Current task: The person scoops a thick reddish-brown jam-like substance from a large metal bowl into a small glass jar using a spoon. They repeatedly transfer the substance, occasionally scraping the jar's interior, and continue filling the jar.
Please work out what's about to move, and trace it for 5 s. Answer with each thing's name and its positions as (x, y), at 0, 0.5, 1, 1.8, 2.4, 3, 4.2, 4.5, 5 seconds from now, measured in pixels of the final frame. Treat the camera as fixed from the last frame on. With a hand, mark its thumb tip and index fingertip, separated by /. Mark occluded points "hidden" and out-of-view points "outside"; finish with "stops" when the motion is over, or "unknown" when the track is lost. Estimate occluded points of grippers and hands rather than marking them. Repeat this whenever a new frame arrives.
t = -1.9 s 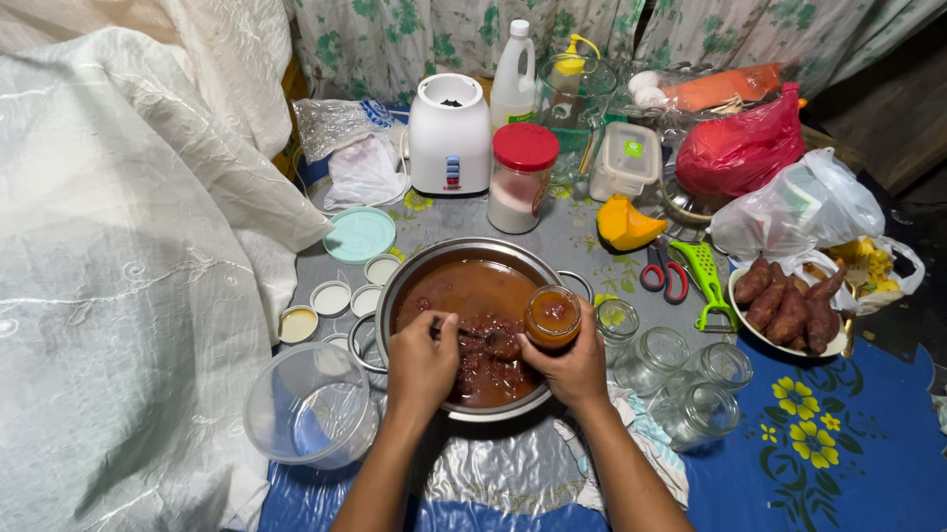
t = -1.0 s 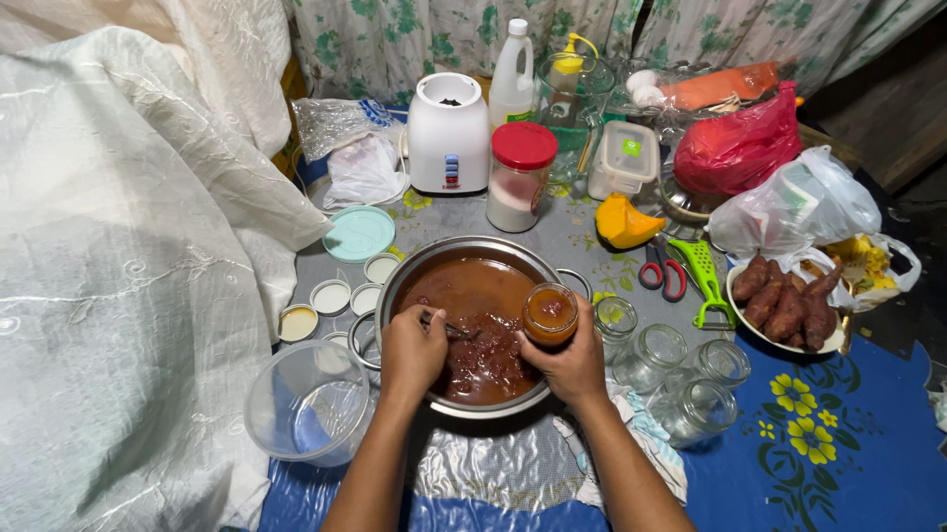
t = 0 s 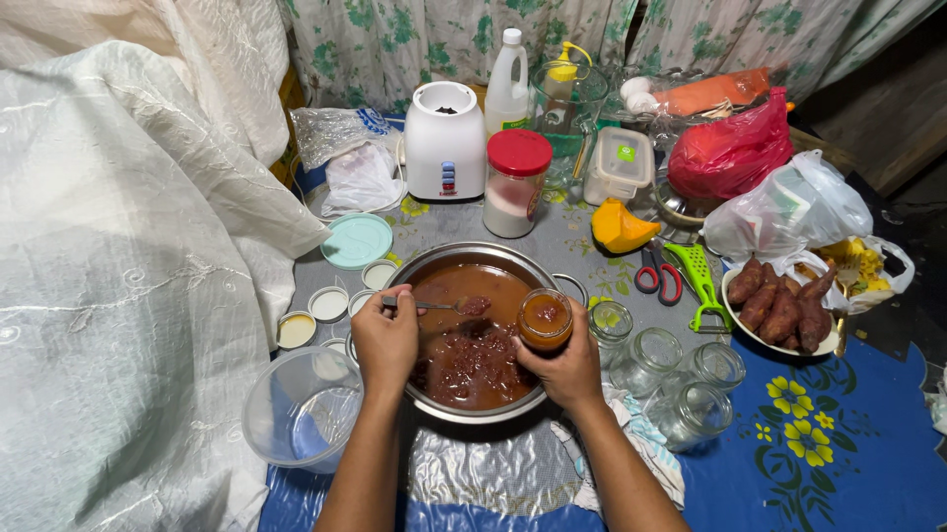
metal spoon: (436, 306) (437, 287) (467, 273) (501, 292) (501, 292) (507, 307) (483, 303) (458, 315) (457, 387)
left hand: (406, 293)/(409, 289) (404, 266)/(407, 264) (433, 245)/(436, 240) (483, 276)/(478, 266) (473, 307)/(474, 292) (478, 334)/(477, 318) (456, 336)/(455, 317) (438, 344)/(436, 322) (447, 386)/(446, 377)

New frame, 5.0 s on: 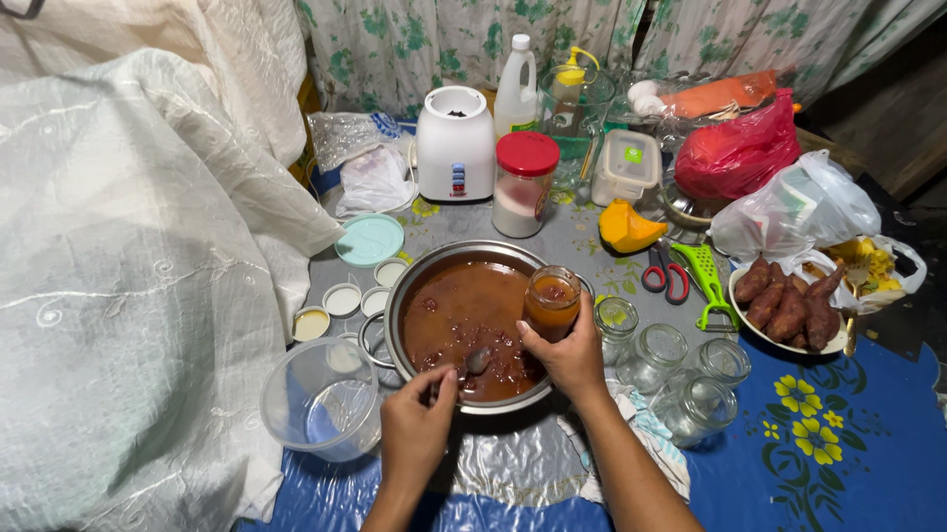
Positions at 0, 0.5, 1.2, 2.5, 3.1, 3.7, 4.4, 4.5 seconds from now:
small glass jar of brown jam: (552, 301) (547, 305) (491, 323) (281, 354) (302, 346) (328, 348) (329, 314) (333, 310)
metal spoon: (462, 375) (467, 388) (446, 404) (446, 404) (446, 404) (472, 383) (504, 329) (520, 330)
clear round plastic container: (323, 399) (323, 399) (323, 399) (339, 420) (383, 433) (395, 433) stops
left hand: (452, 375)/(451, 367) (471, 411)/(458, 395) (451, 403)/(423, 359) (326, 385)/(276, 346) (349, 377)/(304, 341) (367, 380)/(329, 344) (370, 344)/(327, 299) (372, 342)/(331, 295)
right hand: (520, 325)/(556, 288) (515, 331)/(551, 289) (463, 365)/(484, 304) (365, 430)/(354, 409) (453, 439)/(417, 415) (468, 418)/(463, 397) (541, 337)/(533, 320) (561, 345)/(551, 326)

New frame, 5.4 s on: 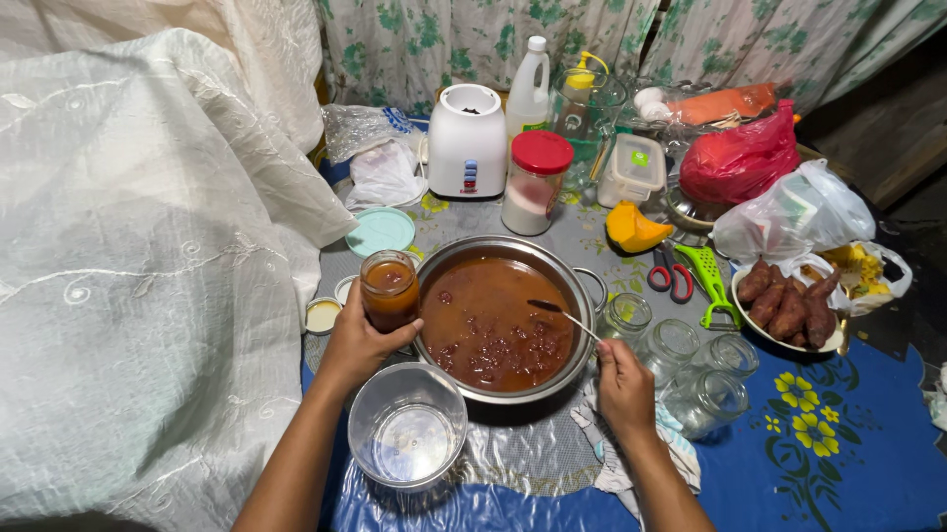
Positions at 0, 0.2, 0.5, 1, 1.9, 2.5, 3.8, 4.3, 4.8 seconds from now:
small glass jar of brown jam: (389, 290) (389, 290) (393, 291) (412, 299) (414, 306) (419, 306) (424, 305) (403, 298) (352, 305)
metal spoon: (571, 319) (570, 319) (567, 319) (539, 280) (450, 276) (461, 280) (471, 277) (498, 276) (489, 305)
left hand: (420, 323)/(393, 278) (420, 324)/(391, 281) (419, 326)/(391, 271) (419, 341)/(400, 272) (418, 349)/(410, 279) (417, 350)/(411, 279) (420, 353)/(415, 281) (418, 341)/(398, 275) (386, 338)/(357, 291)
right hand: (601, 345)/(598, 344) (600, 344)/(597, 345) (599, 343)/(597, 342) (592, 288)/(577, 287) (503, 275)/(493, 277) (502, 278)/(493, 281) (522, 264)/(513, 268) (547, 264)/(537, 269) (538, 285)/(530, 290)

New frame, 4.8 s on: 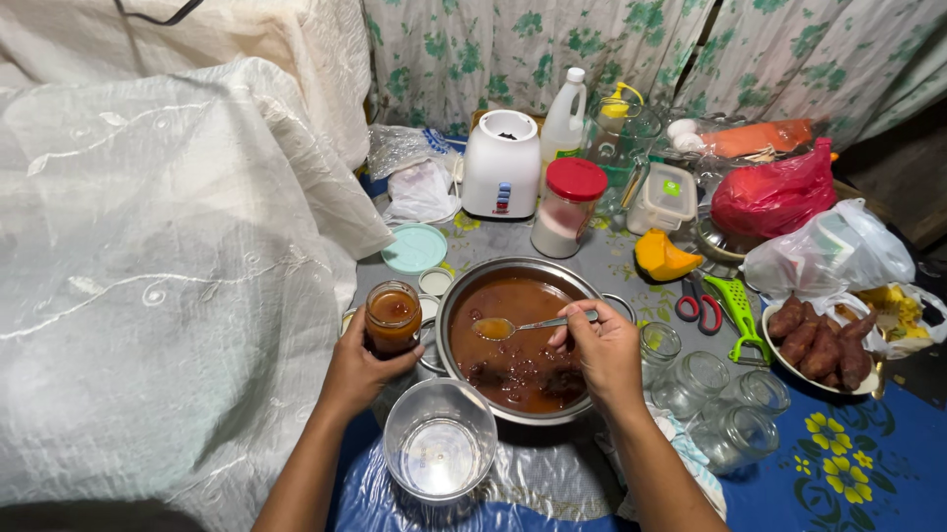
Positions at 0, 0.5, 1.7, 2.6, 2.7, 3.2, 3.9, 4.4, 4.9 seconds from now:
small glass jar of brown jam: (392, 318) (378, 340) (362, 390) (399, 366) (400, 367) (404, 365) (404, 368) (397, 366) (387, 361)
metal spoon: (533, 325) (494, 386) (486, 408) (456, 357) (457, 357) (460, 356) (460, 360) (463, 356) (489, 387)
left hand: (422, 351)/(397, 305) (410, 372)/(382, 323) (400, 419)/(358, 370) (416, 401)/(383, 342) (415, 401)/(384, 341) (418, 404)/(388, 338) (419, 405)/(392, 341) (417, 403)/(385, 340) (415, 396)/(377, 337)
right hand: (572, 308)/(563, 313) (531, 365)/(520, 368) (531, 422)/(520, 410) (500, 343)/(488, 343) (497, 345)/(485, 344) (497, 346)/(485, 345) (492, 346)/(481, 349) (507, 336)/(496, 341) (538, 366)/(528, 368)

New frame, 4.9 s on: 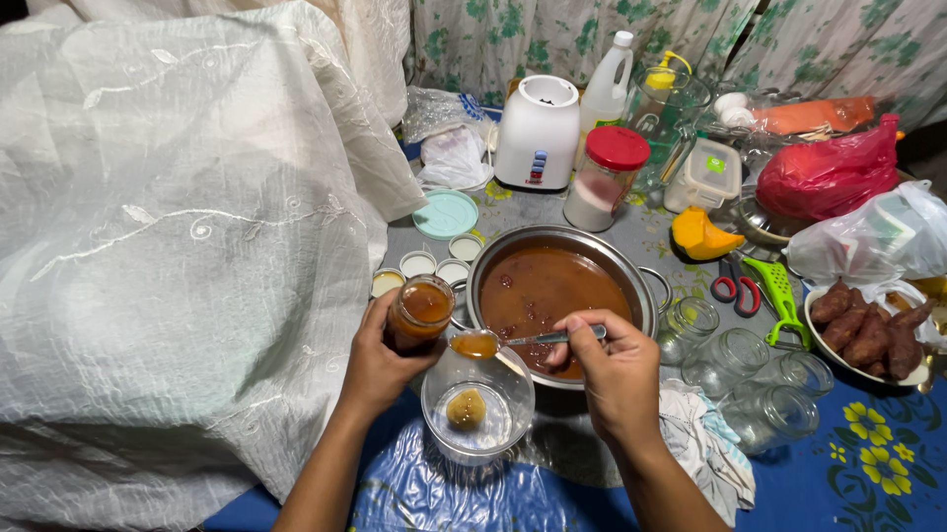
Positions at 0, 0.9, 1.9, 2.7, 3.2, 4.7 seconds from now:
metal spoon: (522, 341) (507, 376) (520, 311) (490, 311) (492, 313) (522, 354)
right hand: (574, 324)/(562, 326) (553, 399)/(547, 388) (578, 302)/(559, 302) (533, 298)/(519, 300) (531, 300)/(520, 302) (564, 340)/(552, 340)

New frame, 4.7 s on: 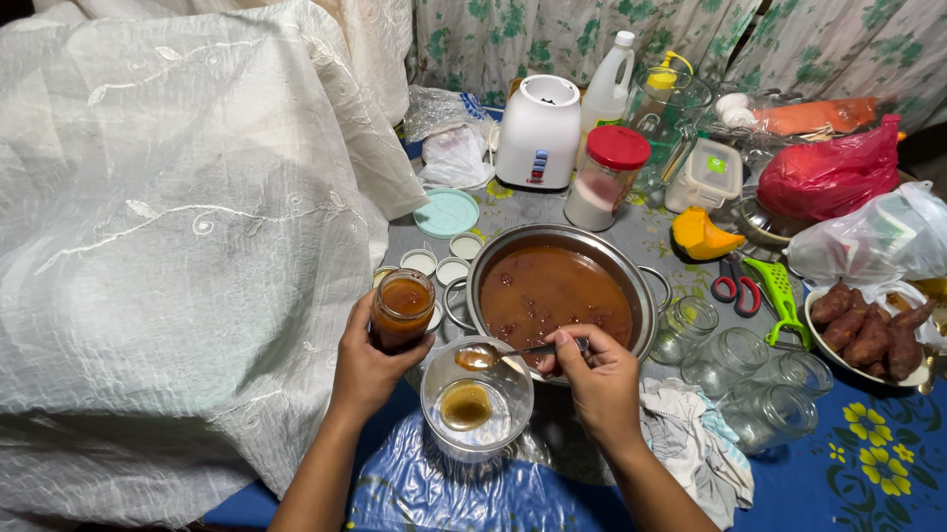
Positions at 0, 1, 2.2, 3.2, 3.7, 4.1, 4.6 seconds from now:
small glass jar of brown jam: (401, 309) (403, 312) (431, 324) (433, 324) (422, 316) (410, 309) (411, 310)
metal spoon: (519, 352) (515, 364) (490, 311) (496, 310) (507, 304) (518, 335) (512, 362)
left hand: (433, 340)/(392, 286) (434, 344)/(395, 289) (442, 359)/(416, 297) (446, 360)/(419, 295) (445, 351)/(412, 294) (436, 341)/(397, 289) (437, 345)/(398, 289)
right hand: (561, 338)/(549, 338) (563, 361)/(547, 358) (531, 296)/(519, 299) (533, 287)/(523, 297) (555, 280)/(542, 287) (564, 313)/(554, 317) (548, 361)/(539, 354)

